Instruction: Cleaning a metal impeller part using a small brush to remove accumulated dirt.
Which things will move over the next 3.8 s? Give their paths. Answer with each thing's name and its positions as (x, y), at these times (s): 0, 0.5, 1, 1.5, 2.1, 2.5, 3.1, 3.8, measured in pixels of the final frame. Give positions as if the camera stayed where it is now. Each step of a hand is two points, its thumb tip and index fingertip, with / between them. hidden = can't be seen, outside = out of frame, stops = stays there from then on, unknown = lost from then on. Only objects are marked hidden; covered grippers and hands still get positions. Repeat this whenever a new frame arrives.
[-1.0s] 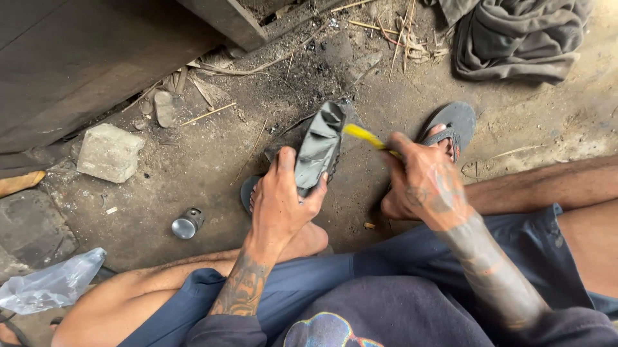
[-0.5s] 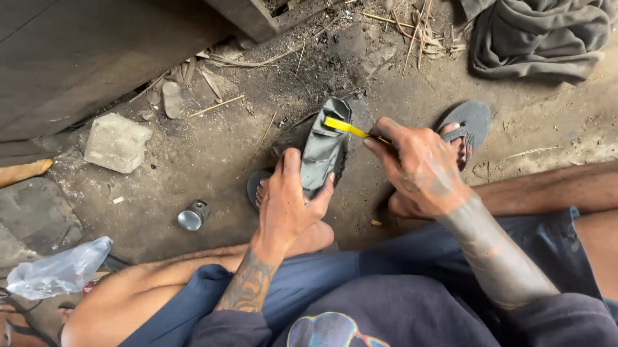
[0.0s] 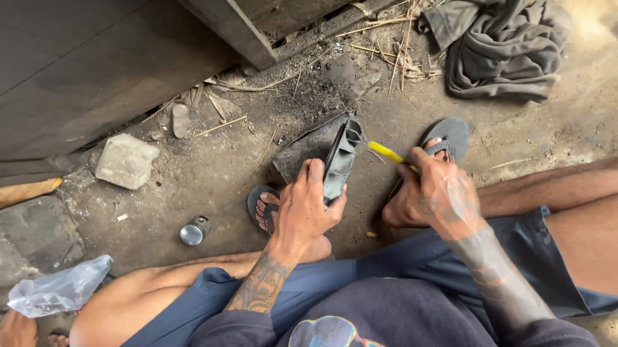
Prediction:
grey metal impeller: (341, 160) (332, 159) (320, 153) (325, 158) (314, 154) (313, 154) (312, 157) (321, 155)
small yellow brush: (396, 158) (368, 150) (359, 140) (376, 155) (338, 144) (339, 139) (334, 140) (363, 148)
left hand: (342, 190)/(324, 172) (337, 186)/(314, 169) (325, 183)/(300, 167) (329, 187)/(308, 167) (318, 182)/(296, 163) (320, 181)/(296, 162) (318, 181)/(293, 157) (324, 185)/(303, 165)
right hand: (405, 170)/(411, 166) (378, 157)/(383, 156) (369, 152)/(376, 153) (387, 160)/(388, 166) (343, 150)/(346, 153) (345, 147)/(348, 152) (339, 145)/(342, 151) (367, 160)/(363, 156)

